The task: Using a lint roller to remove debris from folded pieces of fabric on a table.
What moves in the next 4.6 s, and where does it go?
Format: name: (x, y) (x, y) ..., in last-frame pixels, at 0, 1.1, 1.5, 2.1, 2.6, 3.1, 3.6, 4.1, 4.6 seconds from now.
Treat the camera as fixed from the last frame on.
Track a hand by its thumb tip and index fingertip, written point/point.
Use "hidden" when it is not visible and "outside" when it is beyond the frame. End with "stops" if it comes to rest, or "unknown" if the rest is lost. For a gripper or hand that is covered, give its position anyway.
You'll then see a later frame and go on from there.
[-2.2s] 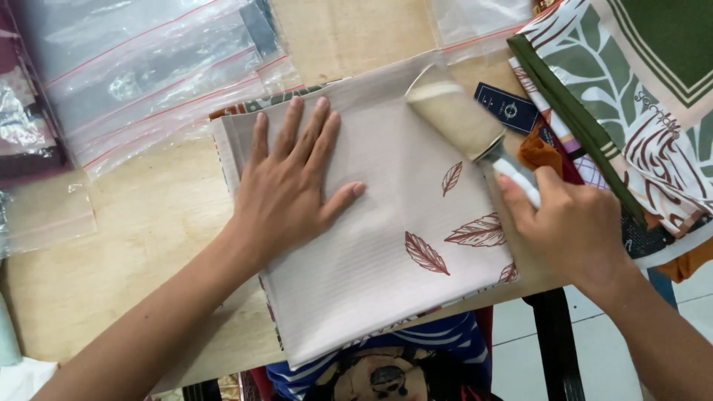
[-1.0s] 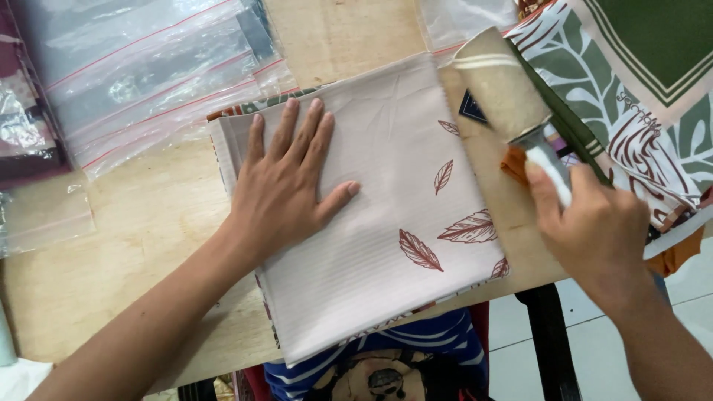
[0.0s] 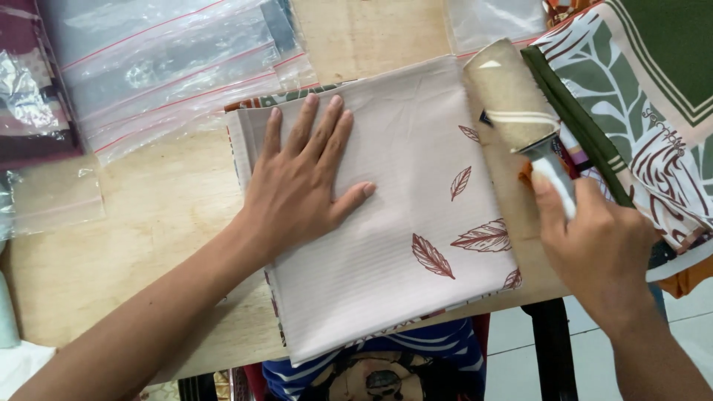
lint roller: (529, 131) (512, 116) (497, 176) (503, 157) (472, 215) (491, 255) (553, 272) (539, 256) (526, 207)
left hand: (374, 188)/(351, 109) (376, 187)/(350, 110) (408, 135)/(411, 85) (410, 133)/(411, 81) stops
right hand: (539, 186)/(573, 210) (534, 168)/(562, 182) (540, 215)/(554, 213) (552, 179)/(558, 183) (523, 224)/(553, 229) (548, 262)/(551, 263) (603, 273)/(604, 272) (594, 263)/(591, 268) (579, 227)/(573, 223)

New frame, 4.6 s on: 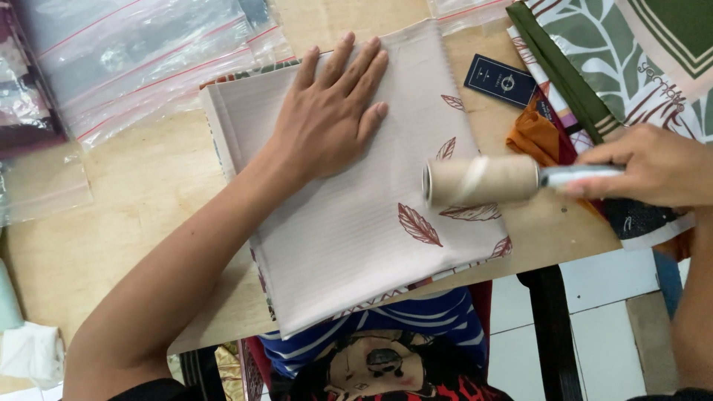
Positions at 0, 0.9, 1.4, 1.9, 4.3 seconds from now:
lint roller: (519, 178) (390, 304) (519, 149) (540, 154) (346, 184)
folded leaf-print fabric: (356, 178) (356, 178) (356, 178) (368, 177) (346, 195)
left hand: (386, 105)/(384, 50) (277, 113)/(277, 65) (343, 91)/(356, 70) (435, 66)/(440, 14) (222, 79)/(218, 71)
right hand: (573, 195)/(568, 192) (442, 314)/(459, 287) (500, 225)/(537, 237) (497, 247)/(519, 236) (319, 320)/(360, 314)

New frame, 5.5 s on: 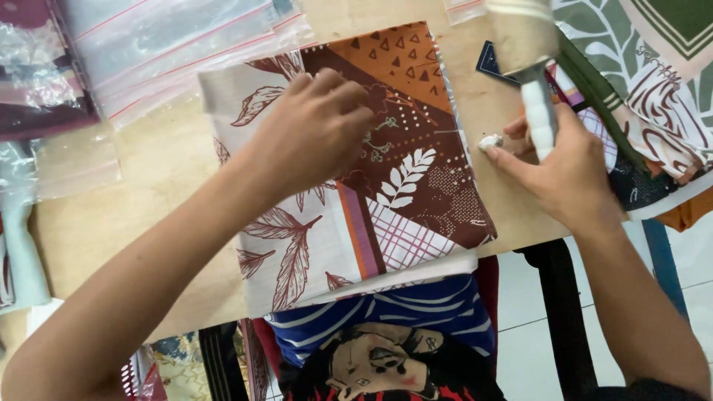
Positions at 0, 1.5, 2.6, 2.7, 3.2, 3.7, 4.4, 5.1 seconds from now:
lint roller: (528, 58) (346, 40) (370, 71) (369, 69) (480, 53) (509, 17) (467, 69) (418, 121)
small crumpled white wad: (490, 143) (52, 221) stops
left hand: (365, 129)/(379, 117) (74, 219)/(39, 180) (395, 336)/(418, 268) (415, 362)/(419, 330) (445, 226)/(443, 226) (434, 196)/(425, 164) (316, 127)/(253, 41) (357, 189)/(326, 116)
right hand: (487, 154)/(515, 129) (371, 107)/(377, 120) (401, 110)/(408, 136) (403, 108)/(407, 135) (494, 38)/(466, 80) (514, 34)/(488, 67) (489, 146)/(463, 165) (459, 174)/(458, 183)

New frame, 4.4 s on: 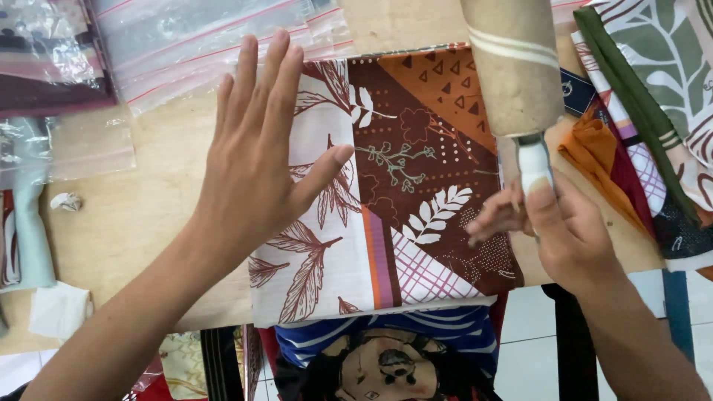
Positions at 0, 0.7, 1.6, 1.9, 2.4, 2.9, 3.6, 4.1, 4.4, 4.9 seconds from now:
lint roller: (524, 106) (456, 147) (508, 124) (445, 159) (499, 87) (466, 56) (438, 28) (400, 48) (385, 56) (379, 119)
left hand: (350, 148)/(297, 53) (384, 216)/(362, 138) (391, 243)/(372, 150) (354, 187)/(310, 93) (353, 186)/(307, 90) (433, 299)/(465, 235) (446, 351)/(479, 306) (331, 180)/(315, 89) (325, 187)/(283, 91) (252, 151)/(250, 100)
right hand: (535, 195)/(500, 205) (494, 214)/(489, 219) (535, 193)/(559, 210) (483, 207)/(507, 207) (526, 155)/(535, 174) (479, 63)/(454, 106) (461, 68)/(443, 109) (438, 90)/(431, 118) (432, 100)/(431, 126) (435, 149)/(444, 143)

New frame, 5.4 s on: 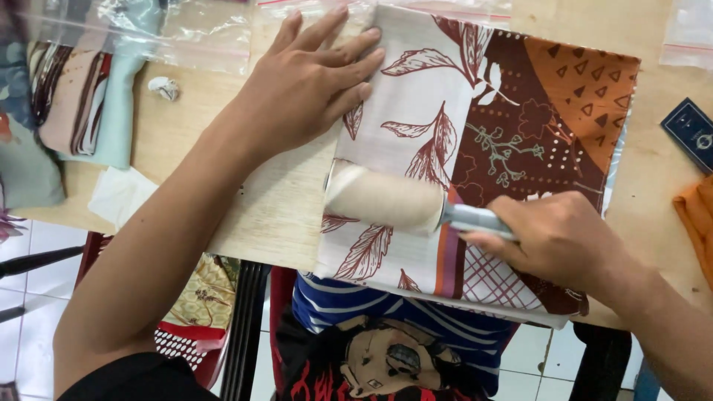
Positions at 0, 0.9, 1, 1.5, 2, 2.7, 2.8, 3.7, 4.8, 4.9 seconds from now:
lint roller: (423, 208) (423, 270) (443, 206) (439, 290) (469, 259) (481, 269) (472, 300) (539, 242) (565, 265) (569, 265)
left hand: (371, 90)/(385, 53) (386, 122)/(388, 46) (384, 124)/(384, 47) (384, 119)/(381, 45) (419, 151)/(444, 95) (477, 156)/(506, 109) (476, 156)/(507, 109) (476, 156)/(507, 97) stops
right hand: (474, 241)/(497, 230) (483, 288)/(485, 274) (501, 242)/(512, 225) (502, 315)/(507, 291) (518, 298)/(550, 294) (531, 302)/(558, 297) (521, 328)/(553, 319) (587, 291)/(594, 275) (619, 298)/(624, 292) (624, 293)/(618, 283)

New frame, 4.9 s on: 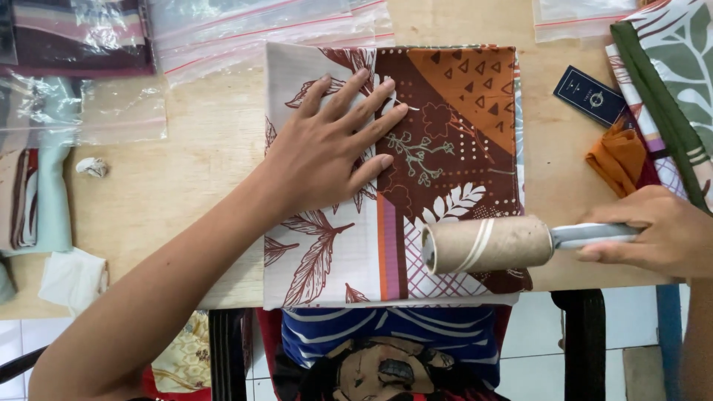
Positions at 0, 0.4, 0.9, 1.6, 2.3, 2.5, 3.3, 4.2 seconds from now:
lint roller: (528, 241) (519, 79) (606, 63) (550, 33) (553, 19) (550, 21) (530, 32) (583, 175)
left hand: (394, 161)/(407, 104) (394, 160)/(408, 105) (398, 165)/(410, 106) (450, 201)/(445, 123) (538, 316)/(531, 228) (564, 372)/(602, 319) (448, 199)/(440, 127) (452, 227)/(439, 120)
right hand: (581, 256)/(575, 247) (509, 164)/(499, 196) (542, 142)/(527, 176) (531, 58)/(509, 83) (523, 65)/(505, 86) (519, 67)/(505, 86) (508, 84)/(492, 76) (586, 249)/(611, 272)

